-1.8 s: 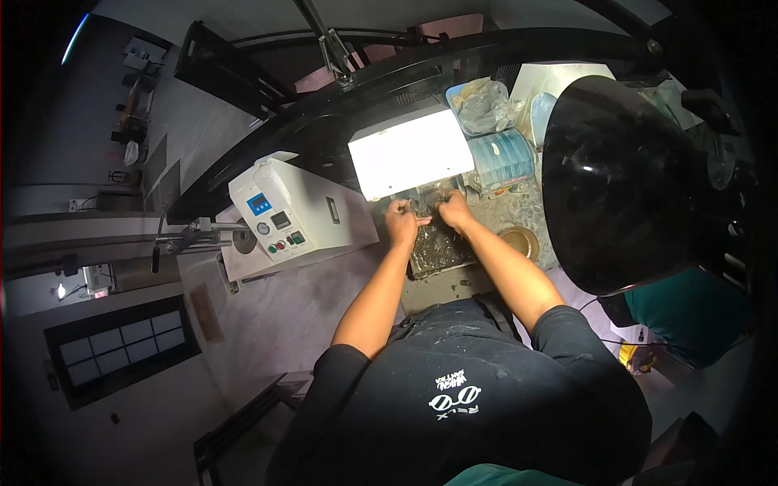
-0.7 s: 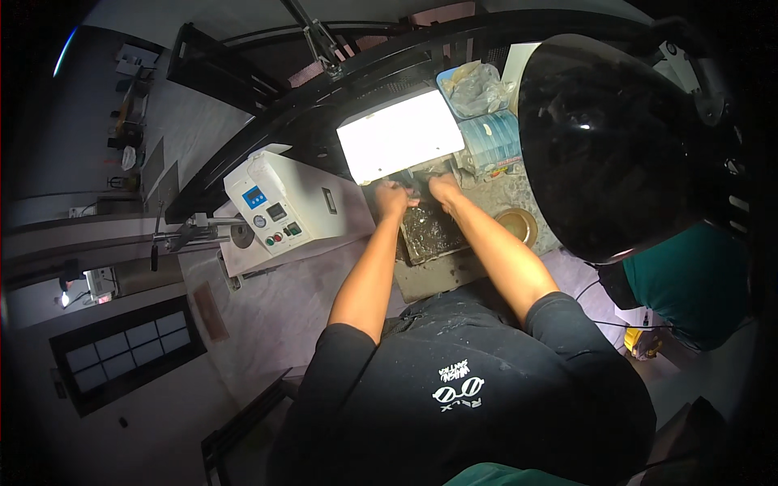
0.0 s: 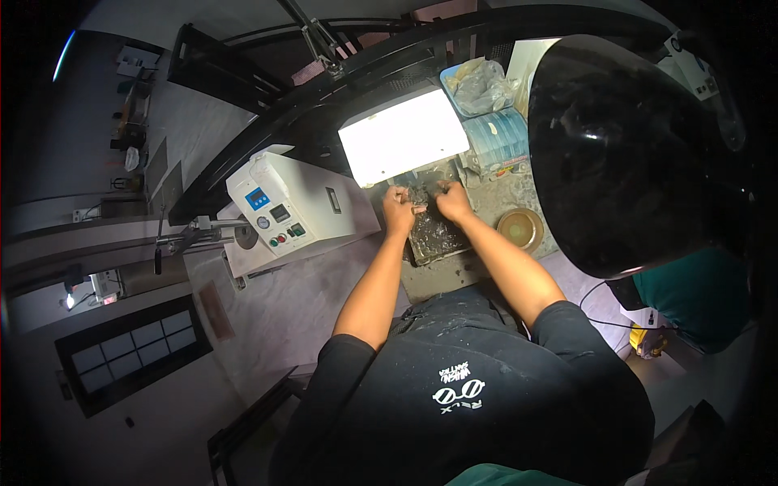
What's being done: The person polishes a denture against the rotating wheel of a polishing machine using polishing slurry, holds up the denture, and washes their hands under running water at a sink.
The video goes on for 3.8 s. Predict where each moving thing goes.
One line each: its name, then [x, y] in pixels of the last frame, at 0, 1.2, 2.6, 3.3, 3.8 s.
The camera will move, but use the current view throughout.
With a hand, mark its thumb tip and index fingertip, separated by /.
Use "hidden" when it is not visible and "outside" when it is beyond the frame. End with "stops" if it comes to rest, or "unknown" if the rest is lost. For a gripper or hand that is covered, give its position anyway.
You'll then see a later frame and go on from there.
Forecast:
pink denture with wire clasps: [411, 198] [422, 198] hidden [423, 212] [429, 243]
left hand: [407, 192]/[408, 192] [411, 197]/[414, 198] [408, 180]/[408, 174] [408, 214]/[410, 213] [396, 243]/[393, 240]
right hand: [437, 191]/[440, 181] [437, 201]/[434, 190] [436, 169]/[435, 174] [454, 218]/[448, 207] [454, 218]/[447, 213]

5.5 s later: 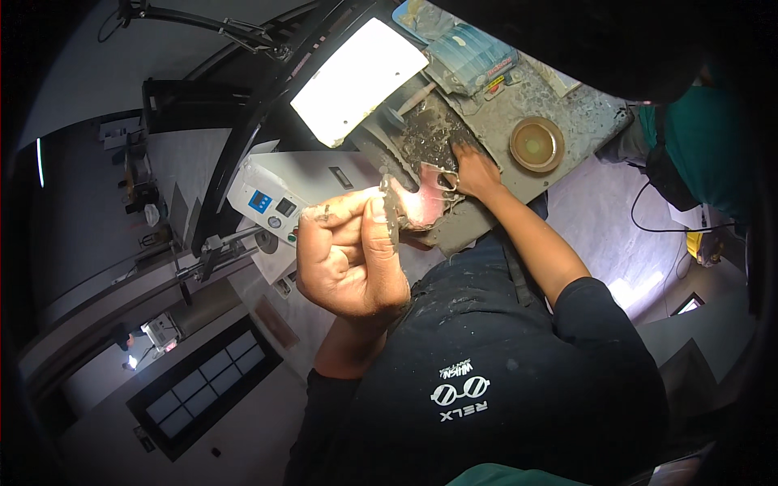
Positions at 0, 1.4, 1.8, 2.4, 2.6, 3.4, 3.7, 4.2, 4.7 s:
pink denture with wire clasps: [422, 199] [460, 195] [472, 199] [467, 200] [481, 193] [465, 186] [433, 175] [415, 175] [419, 161]
left hand: [370, 206]/[363, 199] [393, 206]/[371, 200] [395, 210]/[390, 198] [395, 211]/[370, 205] [442, 218]/[423, 201] [427, 186]/[416, 179] [395, 162]/[391, 157] [376, 160]/[378, 155] [404, 152]/[405, 158]
right hand: [450, 174]/[458, 143] [450, 177]/[452, 145] [449, 176]/[456, 144] [446, 175]/[452, 144] [449, 175]/[455, 144] [449, 175]/[455, 144] [449, 174]/[456, 143] [449, 173]/[455, 144] [457, 205]/[462, 169]

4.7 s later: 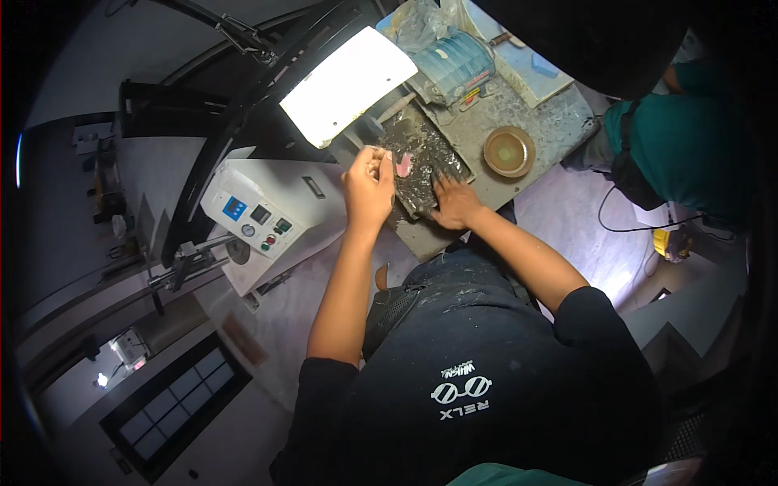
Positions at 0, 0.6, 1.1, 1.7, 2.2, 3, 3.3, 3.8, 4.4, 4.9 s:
pink denture with wire clasps: [402, 165] [413, 180] [404, 193] [398, 205] [400, 198] hidden hidden hidden hidden hidden
left hand: [389, 156]/[389, 162] [404, 176]/[404, 177] [395, 190]/[394, 194] [396, 202]/[394, 204] [390, 196]/[391, 200] [403, 192]/[403, 192] [396, 197]/[399, 195] [405, 179]/[407, 180] [361, 135]/[365, 122] [375, 124]/[372, 120]
right hand: [433, 211]/[438, 178] [442, 206]/[451, 194] [422, 116]/[408, 112] [414, 110]/[397, 107] [447, 109]/[401, 114] [402, 126]/[388, 121] [404, 122]/[392, 113] [420, 112]/[403, 111] [478, 85]/[438, 102] [446, 132]/[440, 118]

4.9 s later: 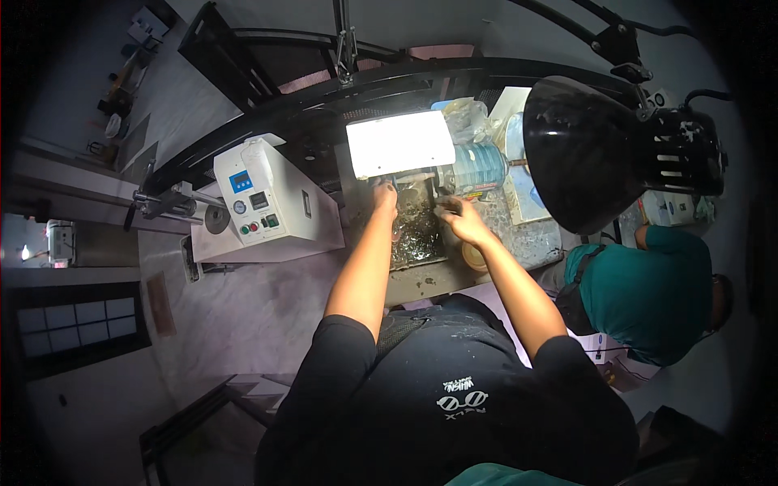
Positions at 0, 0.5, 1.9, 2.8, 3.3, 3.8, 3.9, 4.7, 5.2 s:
black polishing brush wheel: [385, 182] [380, 185] hidden hidden hidden [222, 310] [188, 323] [90, 323] [72, 254]
left hand: [384, 179]/[383, 174] [381, 184]/[383, 181] [398, 179]/[390, 168] [394, 159]/[382, 153] [390, 174]/[389, 175] [236, 274]/[260, 276] [204, 291]/[222, 286] [106, 324]/[107, 315] [83, 253]/[88, 252]
right hand: [440, 213]/[440, 200] [458, 191]/[449, 195] [399, 181]/[394, 165] [419, 218]/[411, 178] [423, 217]/[417, 181] [256, 316]/[241, 279] [215, 329]/[196, 298] [103, 324]/[94, 317] [82, 258]/[78, 247]

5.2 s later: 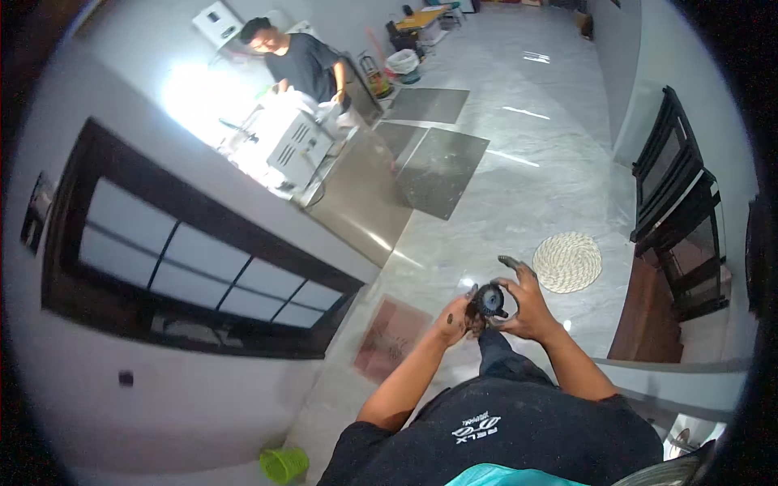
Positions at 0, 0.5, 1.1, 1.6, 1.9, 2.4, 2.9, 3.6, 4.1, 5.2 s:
pink denture with wire clasps: hidden [428, 148] [420, 76] [389, 77] [385, 63] hidden hidden [389, 71] [334, 61] [287, 94]
black polishing brush wheel: [490, 299] [469, 125] [488, 82] [495, 67] [468, 43] [433, 21] hidden hidden hidden hidden
left hand: [472, 288]/[489, 300] [420, 137]/[439, 145] [418, 69]/[427, 76] [385, 71]/[390, 73] [381, 60]/[386, 61] [372, 61]/[376, 62] [383, 63]/[387, 66] [384, 71]/[385, 74] [330, 61]/[331, 63] [283, 96]/[283, 97]
right hand: [494, 320]/[498, 283] [470, 139]/[470, 115] [525, 226]/[543, 237] [490, 67]/[499, 68] [464, 44]/[471, 42] [430, 22]/[432, 21] [410, 53]/[413, 54] [395, 71]/[398, 73] [323, 74]/[323, 78] [259, 105]/[257, 112]

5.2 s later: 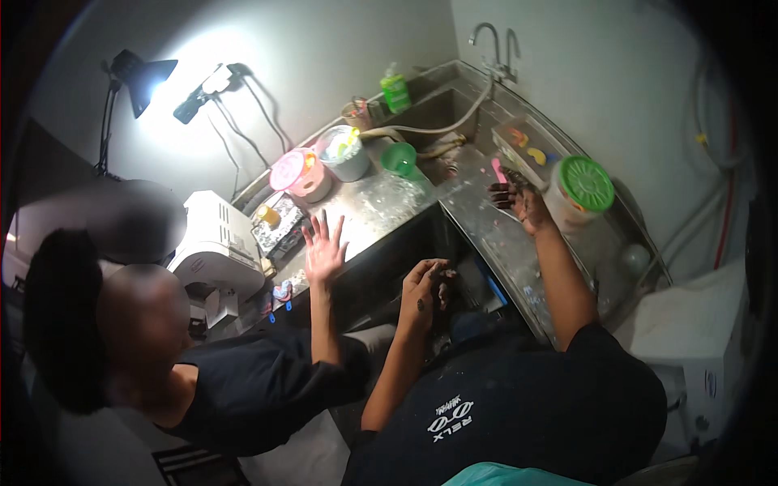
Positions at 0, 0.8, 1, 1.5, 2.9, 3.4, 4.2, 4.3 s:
pink denture with wire clasps: [441, 279] hidden hidden hidden [442, 187] hidden hidden hidden
left hand: [437, 265]/[447, 264] [420, 162]/[427, 167] [448, 141]/[454, 147] [463, 161]/[471, 162] [448, 193]/[441, 197] [440, 181]/[451, 184] [438, 165]/[450, 171] [435, 168]/[446, 174]
right hand: [519, 179]/[501, 173] [520, 89]/[519, 89] [506, 100]/[516, 94] [472, 154]/[466, 156] [441, 177]/[440, 181] [452, 174]/[452, 178] [446, 164]/[448, 172] [444, 162]/[447, 171]

